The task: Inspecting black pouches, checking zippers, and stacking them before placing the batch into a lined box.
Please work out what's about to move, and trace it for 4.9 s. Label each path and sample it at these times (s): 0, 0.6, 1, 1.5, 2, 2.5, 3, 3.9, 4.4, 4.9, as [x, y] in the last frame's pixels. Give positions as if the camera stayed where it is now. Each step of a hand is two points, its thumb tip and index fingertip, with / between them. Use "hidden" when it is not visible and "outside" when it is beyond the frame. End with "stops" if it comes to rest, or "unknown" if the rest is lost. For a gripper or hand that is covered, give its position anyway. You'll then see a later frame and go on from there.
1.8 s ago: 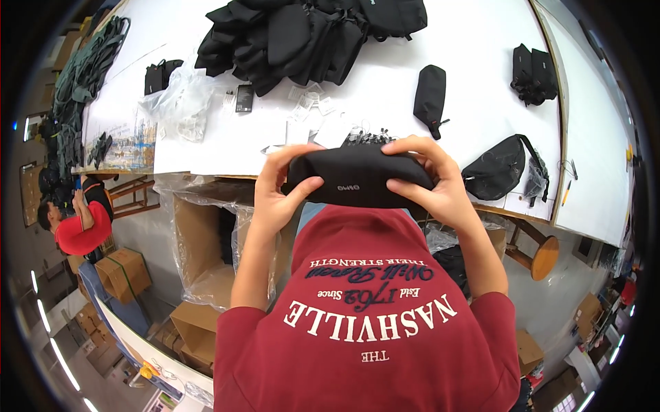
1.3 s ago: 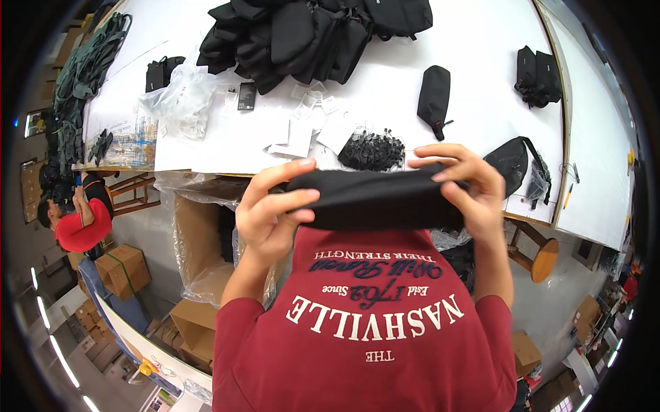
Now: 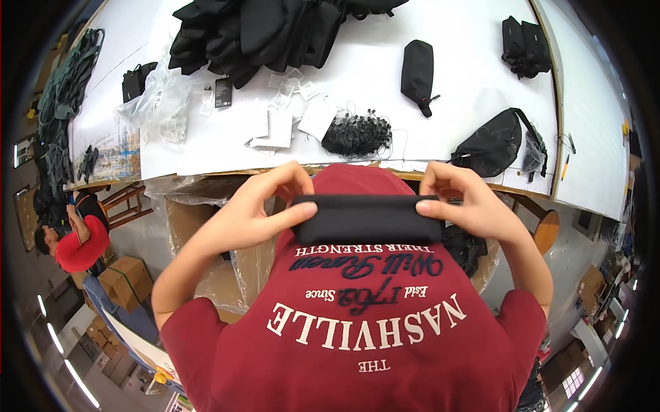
black zippered pouch: [367, 218] [367, 188] [371, 162] [428, 85] [432, 79] [445, 77] [442, 75] [424, 59] [433, 66] [445, 59]
black zippered pouch: [418, 72] [418, 72] [418, 72] [416, 66] [415, 62] [437, 64] [433, 57] [418, 36] [410, 45] [410, 45]
black zippered pouch: outside outside outside outside outside outside outside outside outside [406, 68]
left hand: [310, 213]/[305, 202] [313, 187]/[313, 179] [324, 141]/[332, 129] [409, 85]/[412, 88] [405, 80]/[387, 64] [432, 88]/[424, 63] unknown
right hand: [421, 206]/[434, 197] [418, 186]/[424, 180] [424, 150]/[409, 158] [449, 109]/[440, 109] [427, 96]/[439, 84] [437, 99]/[450, 83] [439, 99]/[444, 86] [432, 79]/[426, 73] [441, 85]/[433, 76] [467, 87]/[449, 72]

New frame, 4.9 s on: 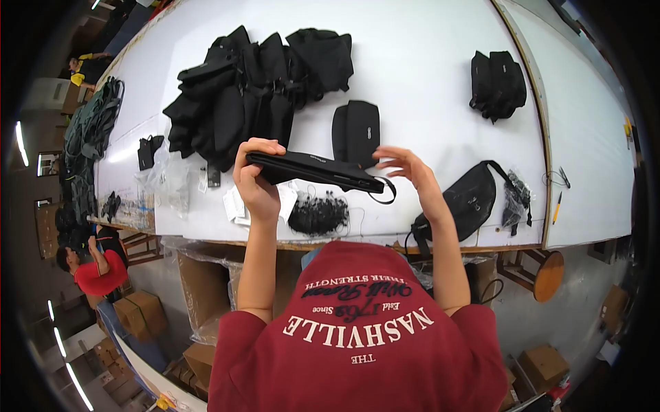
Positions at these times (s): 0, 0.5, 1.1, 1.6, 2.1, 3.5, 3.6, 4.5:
black zippered pouch: [315, 170] [335, 184] [350, 209] [354, 212] [356, 212] [326, 185] [328, 188] [365, 271]
left hand: [255, 164]/[269, 149] [294, 185]/[298, 166] [334, 210]/[351, 209] [339, 216]/[356, 214] [340, 210]/[360, 213] [313, 207]/[337, 204] [316, 211]/[335, 202] [336, 259]/[345, 244]
right hand: [398, 164]/[385, 150] [360, 235]/[360, 226] [360, 254]/[367, 235] [376, 250]/[379, 246] [369, 264]/[369, 262] [379, 240]/[387, 234] [389, 230]/[397, 227] [392, 238]/[365, 239]

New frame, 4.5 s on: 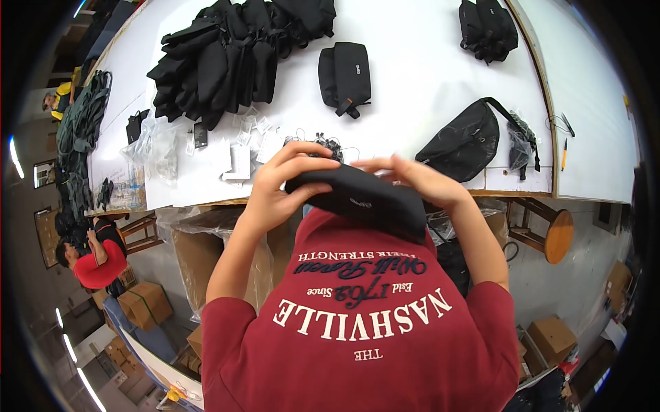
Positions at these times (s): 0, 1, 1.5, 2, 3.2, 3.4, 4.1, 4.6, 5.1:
black zippered pouch: [361, 200] [357, 236] [356, 226] [352, 193] [364, 196] [363, 198] [358, 196] [350, 220] [348, 234]
left hand: [326, 188]/[333, 166] [321, 242]/[304, 223] [312, 217]/[298, 212] [304, 176]/[308, 166] [343, 204]/[344, 190] [343, 204]/[345, 196] [328, 201]/[331, 190] [316, 216]/[315, 200] [313, 238]/[310, 230]
right hand: [388, 159]/[359, 170] [400, 238]/[403, 220] [402, 205]/[413, 204] [389, 181]/[383, 160] [395, 201]/[396, 192] [394, 205]/[396, 197] [395, 206]/[395, 195] [397, 222]/[398, 205] [399, 224]/[410, 217]

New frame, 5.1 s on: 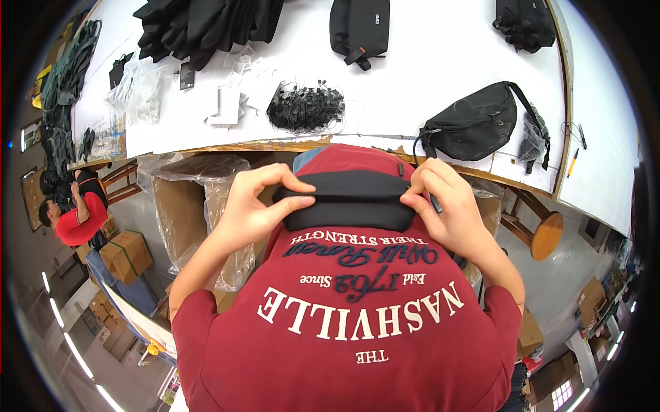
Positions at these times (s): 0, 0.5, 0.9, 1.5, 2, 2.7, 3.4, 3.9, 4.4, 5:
black zippered pouch: [369, 26] [369, 26] [369, 26] [369, 26] [375, 29] [391, 32] [363, 25] [344, 24] [296, 46] [336, 66]
black zippered pouch: [339, 27] [339, 27] [339, 27] [339, 27] [350, 21] [370, 31] [331, 9] outside outside outside
black zippered pouch: [348, 201] [353, 159] [356, 160] [385, 90] [398, 35] [408, 37] [421, 53] [429, 39] stops
left hand: [305, 201]/[303, 191] [305, 115]/[317, 109] [312, 134]/[319, 124] [347, 35]/[351, 32] [373, 45]/[359, 34] [390, 44]/[357, 25] [358, 35]/[337, 19] [338, 57]/[296, 3] [299, 83]/[247, 26] [329, 93]/[294, 26]
right hand: [406, 198]/[419, 192] [396, 157]/[391, 128] [400, 153]/[387, 141] [423, 90]/[402, 93] [408, 44]/[411, 40] [400, 48]/[413, 43] [428, 65]/[433, 64] [475, 16]/[476, 0] [436, 29]/[447, 14] [481, 72]/[492, 76]

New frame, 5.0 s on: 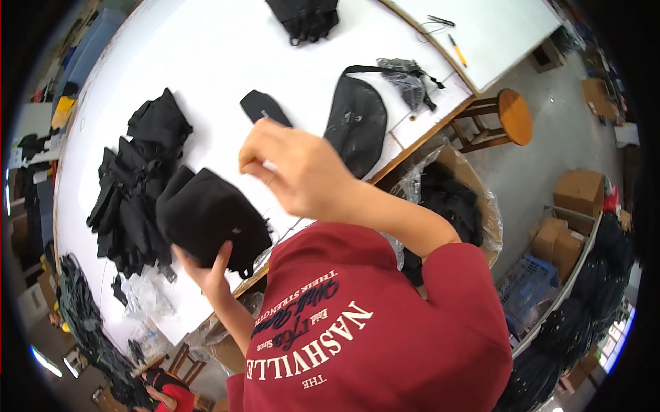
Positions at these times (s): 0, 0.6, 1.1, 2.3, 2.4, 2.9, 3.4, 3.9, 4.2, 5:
black zippered pouch: [220, 221] [246, 218] [242, 219] [248, 217] [248, 218] [257, 216] [243, 201] stops
black zippered pouch: [173, 193] [206, 190] [201, 194] [211, 184] [212, 183] [220, 187] [219, 210] stops
left hand: [229, 242]/[180, 221] [250, 240]/[211, 219] [249, 242]/[211, 223] [251, 238]/[212, 210] [252, 238]/[214, 211] [258, 236]/[225, 210] [295, 201]/[273, 175] [303, 192]/[296, 187] [303, 195]/[296, 192] [306, 200]/[300, 197]
right hand: [250, 168]/[253, 165] [260, 183]/[271, 178] [270, 167]/[272, 164] [382, 148]/[388, 129] [375, 155]/[382, 135] [359, 172]/[367, 147] [369, 166]/[378, 169] [315, 227]/[309, 195] [310, 210]/[313, 190] [313, 218]/[318, 217]

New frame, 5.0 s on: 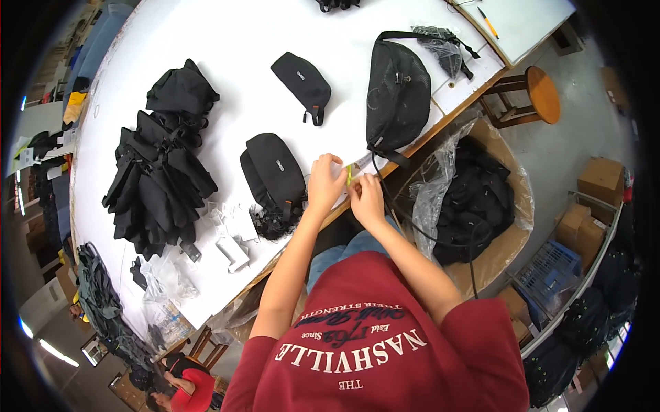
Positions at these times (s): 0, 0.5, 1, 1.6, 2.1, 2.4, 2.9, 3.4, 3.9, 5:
black zippered pouch: [276, 168] [276, 168] [277, 158] [282, 225] [265, 261] [260, 264] [263, 252] [271, 247] [266, 244] [274, 237]
thread snips with neon yellow cord: [348, 173] [346, 183] [378, 197] [288, 137] [288, 228] [309, 231] [287, 183] [324, 130] [330, 118] [444, 106]
left hand: [344, 166]/[336, 164] [349, 187]/[355, 194] [300, 172]/[290, 172] [270, 212]/[261, 181] [261, 255]/[261, 232] [265, 240]/[261, 218] [265, 236]/[250, 217] [271, 239]/[251, 229] [251, 236]/[235, 227] [244, 232]/[234, 217]
right hand: [350, 187]/[355, 185] [344, 244]/[347, 243] [379, 177]/[367, 184] [276, 147]/[276, 127] [299, 256]/[277, 215] [279, 250]/[253, 230] [264, 229]/[275, 222] [304, 173]/[302, 178] [313, 134]/[314, 144] [441, 107]/[449, 110]

